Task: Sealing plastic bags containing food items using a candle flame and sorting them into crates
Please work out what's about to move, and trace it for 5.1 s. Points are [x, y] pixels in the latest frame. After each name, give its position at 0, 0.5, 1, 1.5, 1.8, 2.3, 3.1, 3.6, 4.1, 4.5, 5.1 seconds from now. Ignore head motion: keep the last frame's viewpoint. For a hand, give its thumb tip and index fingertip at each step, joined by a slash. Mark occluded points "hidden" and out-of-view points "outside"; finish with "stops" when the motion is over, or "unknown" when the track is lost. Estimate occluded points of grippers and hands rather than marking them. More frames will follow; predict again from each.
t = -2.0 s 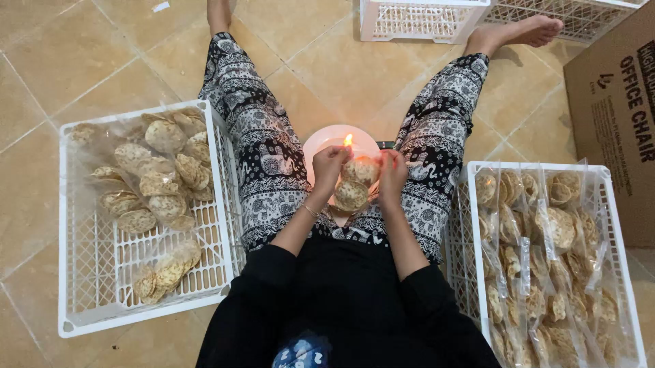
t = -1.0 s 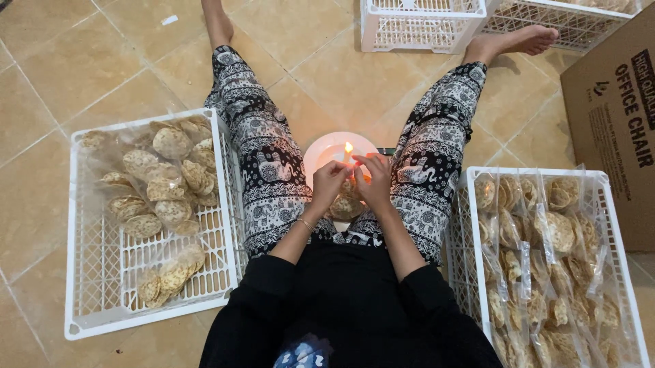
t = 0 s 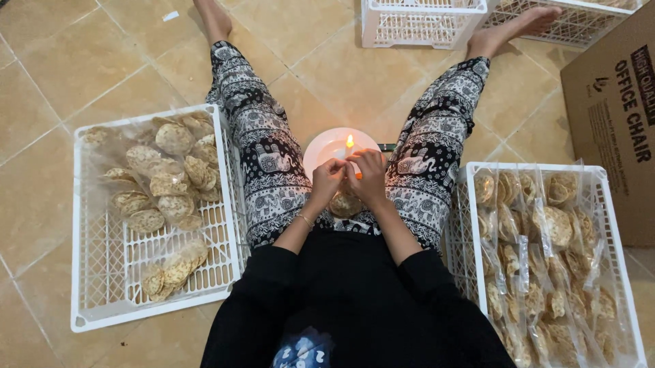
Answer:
clear plastic bag of round crackers: [345, 198] [345, 197] [347, 196] [356, 180] [373, 182] [545, 217] [580, 261] stops
clear plastic bag of round crackers: [179, 211] [179, 211] [179, 211] [179, 211] [179, 211] [179, 211] [179, 211] [179, 211] [179, 211] [179, 211] [193, 209]
left hand: [347, 167]/[350, 164] [347, 166]/[348, 165] [347, 167]/[347, 168] [344, 160]/[343, 160] [358, 164]/[355, 161] [337, 165]/[339, 162] [309, 160]/[310, 158] [272, 182]/[273, 180] [222, 213]/[224, 208] [202, 241]/[198, 237] [188, 191]/[154, 186]
right hand: [344, 161]/[347, 159] [346, 160]/[347, 154] [358, 154]/[363, 164] [355, 181]/[379, 149] [370, 182]/[394, 160] [535, 218]/[575, 221] [575, 255]/[593, 252] [374, 191]/[366, 190] [347, 194]/[339, 194] [356, 190]/[348, 191] [360, 195]/[354, 195]

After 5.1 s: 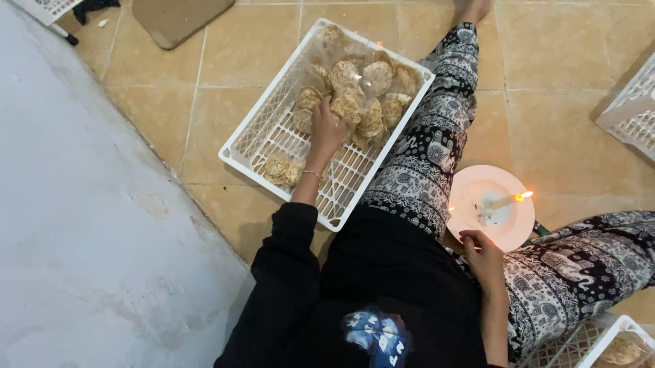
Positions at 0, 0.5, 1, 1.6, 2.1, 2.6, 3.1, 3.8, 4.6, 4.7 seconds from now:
clear plastic bag of round crackers: [339, 135] [342, 131] [374, 140] [481, 217] [497, 230] [485, 225] [474, 230] stops
left hand: [346, 119]/[329, 96] [342, 107]/[337, 109] [376, 120]/[374, 120] [477, 204]/[473, 204] [498, 219]/[498, 190] [488, 229]/[489, 210] [488, 223]/[489, 204] [480, 210]/[473, 201] [472, 198]/[474, 187] [474, 199]/[475, 193]
right hand: [467, 238]/[461, 232] [465, 240]/[459, 234] [466, 234]/[461, 228] [474, 219]/[490, 206] [501, 223]/[514, 221] [504, 220]/[509, 215] [479, 223]/[483, 224] [502, 223]/[510, 215] [510, 229]/[531, 220] [512, 229]/[534, 220]

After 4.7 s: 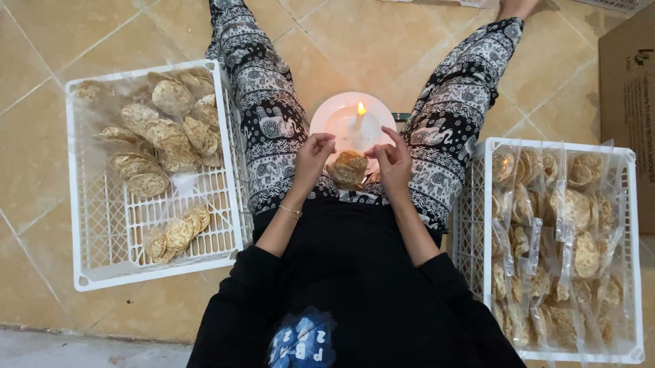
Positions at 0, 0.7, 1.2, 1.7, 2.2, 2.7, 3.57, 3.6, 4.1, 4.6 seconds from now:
left hand: [334, 144]/[332, 137] [337, 146]/[336, 137] [334, 147]/[334, 143] [333, 147]/[335, 142] [354, 151]/[353, 150] [357, 151]/[354, 153] [358, 151]/[357, 158] [358, 151]/[357, 158] [359, 148]/[354, 157] [361, 153]/[356, 155]
right hand: [376, 145]/[384, 126] [369, 148]/[368, 139] [367, 151]/[369, 139] [365, 153]/[368, 146] [367, 153]/[368, 146] [375, 150]/[370, 144] [373, 150]/[367, 144] [372, 150]/[366, 144] [361, 159]/[361, 154] [364, 155]/[364, 151]

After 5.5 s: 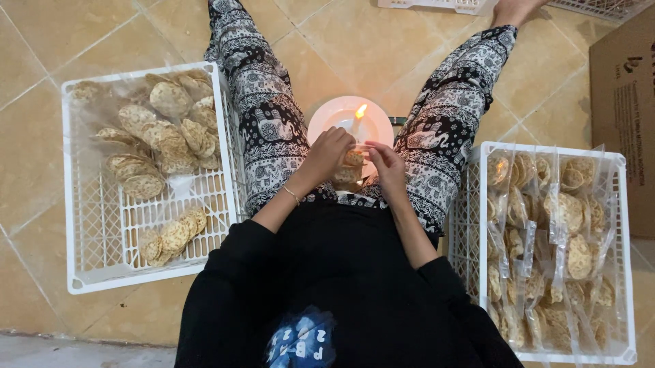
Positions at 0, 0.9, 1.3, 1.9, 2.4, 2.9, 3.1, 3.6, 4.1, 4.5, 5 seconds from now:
clear plastic bag of round crackers: [349, 168] [350, 166] [349, 166] [349, 168] [350, 166] [350, 165] [349, 164] [349, 163] [346, 162] [346, 160] [342, 156]
left hand: [354, 147]/[353, 146] [330, 149]/[337, 141] [329, 134]/[331, 132] [338, 148]/[340, 146] [332, 135]/[333, 143] [339, 145]/[336, 141] [339, 141]/[337, 140] [339, 141]/[338, 138] [334, 141]/[334, 139] [333, 137]/[331, 136] [322, 128]/[324, 131]
right hand: [369, 150]/[367, 143] [376, 142]/[372, 141] [374, 143]/[372, 141] [373, 145]/[369, 145] [376, 142]/[372, 142] [378, 141]/[373, 140] [377, 140]/[373, 139] [378, 139]/[373, 138] [373, 141]/[367, 138] [372, 136]/[367, 137] [364, 128]/[360, 129]

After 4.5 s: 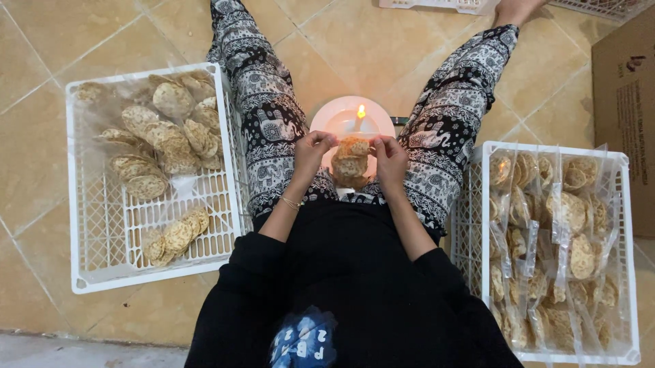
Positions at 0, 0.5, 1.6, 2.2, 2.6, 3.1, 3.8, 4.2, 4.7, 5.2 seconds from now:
clear plastic bag of round crackers: [350, 160] [346, 157] [341, 151] [343, 150] stops
left hand: [337, 138]/[336, 136] [327, 129]/[328, 132] [320, 124]/[320, 126] [320, 122]/[321, 126] [320, 121]/[320, 125] [320, 120]/[321, 125] [322, 118]/[323, 123] stops
right hand: [376, 137]/[371, 138] [368, 128]/[364, 130] [356, 120]/[354, 123] [357, 119]/[354, 123] [357, 119]/[354, 121] [358, 117]/[355, 120] [359, 116]/[356, 119] stops

